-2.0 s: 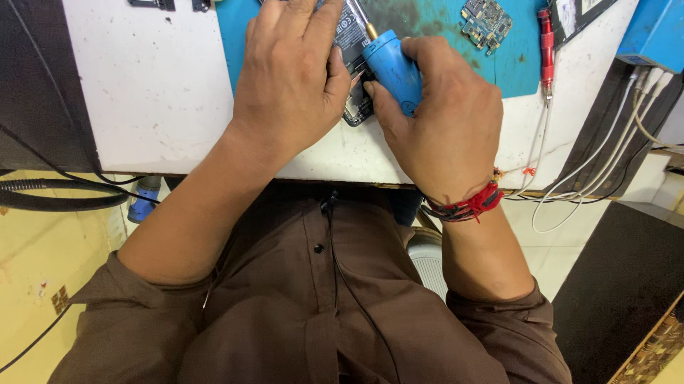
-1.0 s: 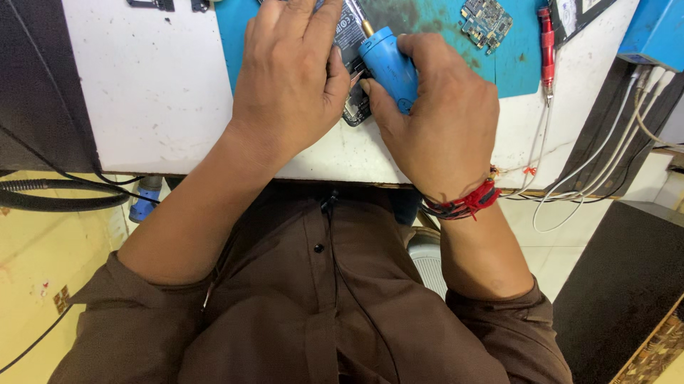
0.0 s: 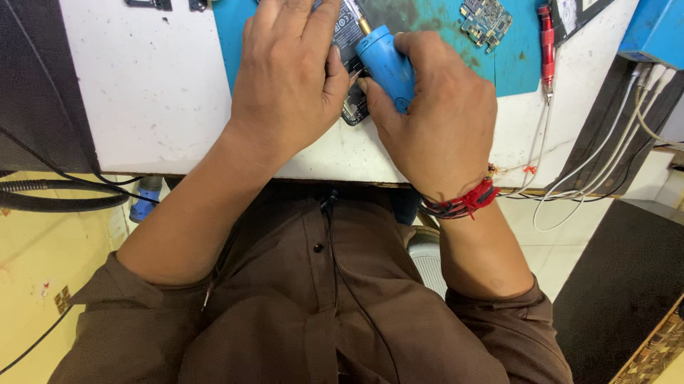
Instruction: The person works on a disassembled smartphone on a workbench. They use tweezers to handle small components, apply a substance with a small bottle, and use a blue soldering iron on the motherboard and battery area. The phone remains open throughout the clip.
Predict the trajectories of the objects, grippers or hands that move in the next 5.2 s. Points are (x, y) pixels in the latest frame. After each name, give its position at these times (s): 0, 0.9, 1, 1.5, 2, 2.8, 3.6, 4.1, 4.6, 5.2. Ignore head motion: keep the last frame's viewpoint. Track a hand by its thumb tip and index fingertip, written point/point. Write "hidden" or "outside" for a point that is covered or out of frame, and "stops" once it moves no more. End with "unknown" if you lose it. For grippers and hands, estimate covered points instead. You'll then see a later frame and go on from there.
blue rotary tool with thin metal tip: (386, 64) (383, 64) (384, 64) (413, 42) (407, 53) (411, 48) (408, 44) (419, 23) (423, 114) (426, 194)
left hand: (321, 60)/(332, 2) (325, 59)/(332, 3) (324, 59)/(331, 4) (324, 57)/outside (323, 60)/outside (326, 59)/(333, 1) (324, 58)/outside (321, 59)/(329, 1) (328, 59)/(334, 6) (323, 176)/(313, 162)
right hand: (371, 88)/(401, 54) (369, 90)/(397, 55) (369, 89)/(397, 53) (394, 72)/(423, 32) (391, 79)/(417, 39) (393, 71)/(421, 33) (393, 73)/(418, 32) (416, 56)/(432, 11) unknown

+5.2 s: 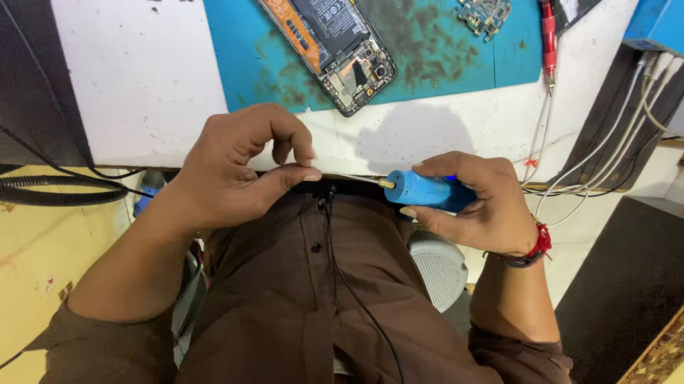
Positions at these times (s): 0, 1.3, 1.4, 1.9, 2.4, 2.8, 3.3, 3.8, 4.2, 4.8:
blue rotary tool with thin metal tip: (423, 190) (446, 144) (444, 142) (433, 140) (433, 130) (426, 119) (416, 107) (408, 92) (396, 70) (406, 61)
opened smartphone with exposed battery: (329, 35) (329, 35) (329, 35) (324, 13) (325, 12) (321, 12) stops
left hand: (314, 172)/(302, 157) (352, 199)/(359, 182) (358, 204)/(362, 188) (358, 114)/(337, 55) (361, 112)/(338, 55) (360, 109)/(336, 51) (361, 110)/(336, 48) (360, 111)/(337, 48) (358, 109)/(339, 49) (356, 105)/(336, 48)
right hand: (416, 212)/(423, 173) (425, 152)/(461, 125) (422, 149)/(459, 122) (416, 146)/(447, 120) (413, 137)/(446, 110) (406, 127)/(439, 97) (397, 118)/(428, 86) (389, 106)/(421, 70) (378, 84)/(409, 48) (384, 72)/(421, 44)

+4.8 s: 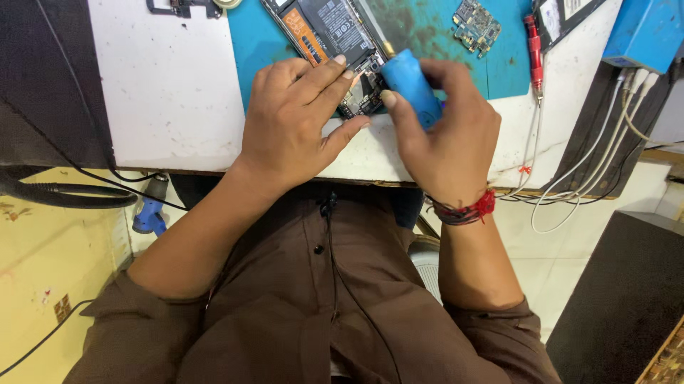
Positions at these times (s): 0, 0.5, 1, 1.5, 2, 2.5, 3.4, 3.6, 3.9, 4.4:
blue rotary tool with thin metal tip: (411, 86) (393, 133) (408, 170) (392, 169) (386, 168) stops
opened smartphone with exposed battery: (330, 41) (353, 53) (371, 45) stops
left hand: (364, 124)/(347, 73) (362, 144)/(317, 46) (333, 111)/(313, 28) (342, 150)/(314, 97) (355, 162)/(318, 97) stops
right hand: (391, 95)/(425, 72) (389, 132)/(396, 110) (389, 177)/(418, 150) (374, 176)/(399, 149) (367, 174)/(395, 149) stops

